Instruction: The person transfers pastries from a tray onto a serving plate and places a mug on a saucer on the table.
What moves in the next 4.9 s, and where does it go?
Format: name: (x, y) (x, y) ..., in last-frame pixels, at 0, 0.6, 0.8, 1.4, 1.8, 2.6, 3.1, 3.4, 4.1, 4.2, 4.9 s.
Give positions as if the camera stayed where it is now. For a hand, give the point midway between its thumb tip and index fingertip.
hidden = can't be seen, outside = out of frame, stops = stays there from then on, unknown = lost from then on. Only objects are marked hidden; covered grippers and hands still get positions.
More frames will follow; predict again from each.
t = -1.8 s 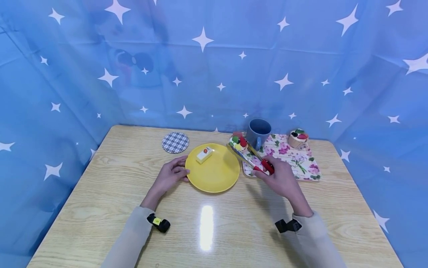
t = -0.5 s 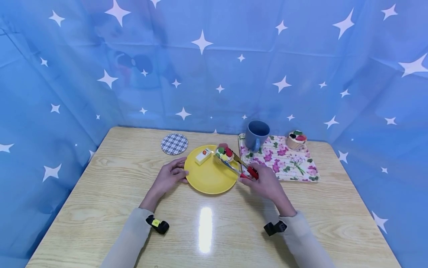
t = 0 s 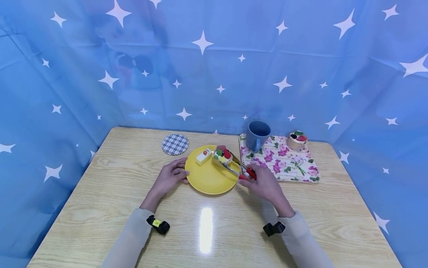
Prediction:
metal tongs with red handles: (242, 170) (242, 170) (243, 171) (247, 171) (250, 169) (256, 167) (262, 165) (266, 164) (279, 163) (280, 162) (288, 162)
right hand: (247, 177) (247, 177) (248, 178) (252, 174) (255, 175) (260, 171) (266, 168) (271, 166) (282, 165) (284, 165) (291, 165)

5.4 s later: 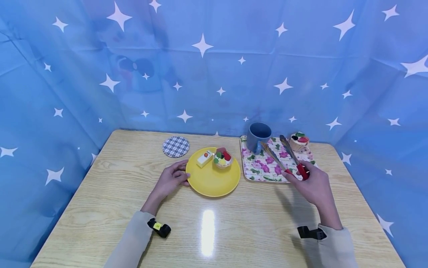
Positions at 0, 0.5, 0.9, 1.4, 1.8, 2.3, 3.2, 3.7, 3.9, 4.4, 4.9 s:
metal tongs with red handles: (293, 165) (297, 165) (300, 165) (304, 165) (307, 165) (310, 166) (316, 166) (316, 164) (316, 163) (316, 160) (312, 158)
right hand: (297, 168) (301, 168) (305, 169) (309, 169) (312, 169) (316, 169) (322, 169) (324, 166) (324, 165) (322, 163) (318, 161)

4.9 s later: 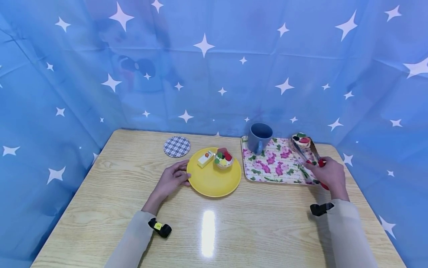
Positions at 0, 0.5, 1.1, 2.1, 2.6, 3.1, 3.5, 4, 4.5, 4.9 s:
metal tongs with red handles: (314, 159) (311, 158) (313, 158) (312, 162) (310, 163) (307, 165) (305, 167) (305, 168) (301, 171) (299, 174)
cream cupcake with pink fruit and dark berries: (301, 142) (301, 142) (302, 143) (301, 145) (299, 145) (295, 146) (294, 148) (293, 149) (289, 152) (286, 154)
right hand: (320, 162) (317, 161) (319, 162) (318, 165) (316, 165) (312, 168) (310, 170) (310, 171) (305, 174) (304, 176)

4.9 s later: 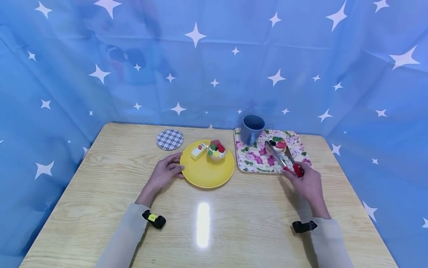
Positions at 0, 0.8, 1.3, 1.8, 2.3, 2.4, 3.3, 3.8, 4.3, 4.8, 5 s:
metal tongs with red handles: (290, 165) (286, 169) (283, 169) (282, 171) (280, 172) (279, 173) (276, 177) (273, 177) (267, 179) (264, 180) (262, 180)
cream cupcake with pink fruit and dark berries: (278, 145) (273, 148) (269, 150) (268, 152) (265, 153) (264, 153) (260, 155) (254, 156) (249, 158) (244, 158) (241, 158)
right hand: (295, 167) (290, 171) (287, 171) (286, 173) (284, 174) (284, 175) (280, 178) (275, 179) (270, 182) (266, 182) (264, 182)

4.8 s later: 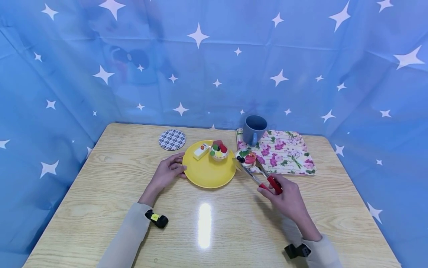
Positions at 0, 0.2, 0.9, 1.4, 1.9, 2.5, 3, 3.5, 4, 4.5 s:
metal tongs with red handles: (266, 180) (264, 180) (255, 182) (251, 182) (245, 183) (239, 183) (232, 183) (231, 182) (231, 184) (234, 185)
cream cupcake with pink fruit and dark berries: (246, 159) (243, 159) (233, 161) (227, 163) (221, 164) (214, 166) (208, 167) (207, 167) stops
right hand: (268, 183) (266, 182) (256, 184) (252, 185) (246, 185) (240, 186) (233, 185) (232, 186) (234, 188) (236, 187)

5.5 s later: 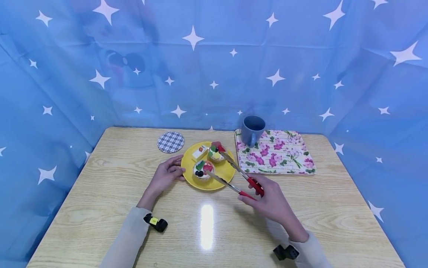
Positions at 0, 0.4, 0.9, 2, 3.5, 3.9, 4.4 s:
metal tongs with red handles: (247, 185) (254, 183) (262, 181) (278, 178) (304, 179) (310, 183) (313, 185)
right hand: (246, 187) (254, 184) (263, 182) (281, 178) (309, 180) (315, 184) (319, 186)

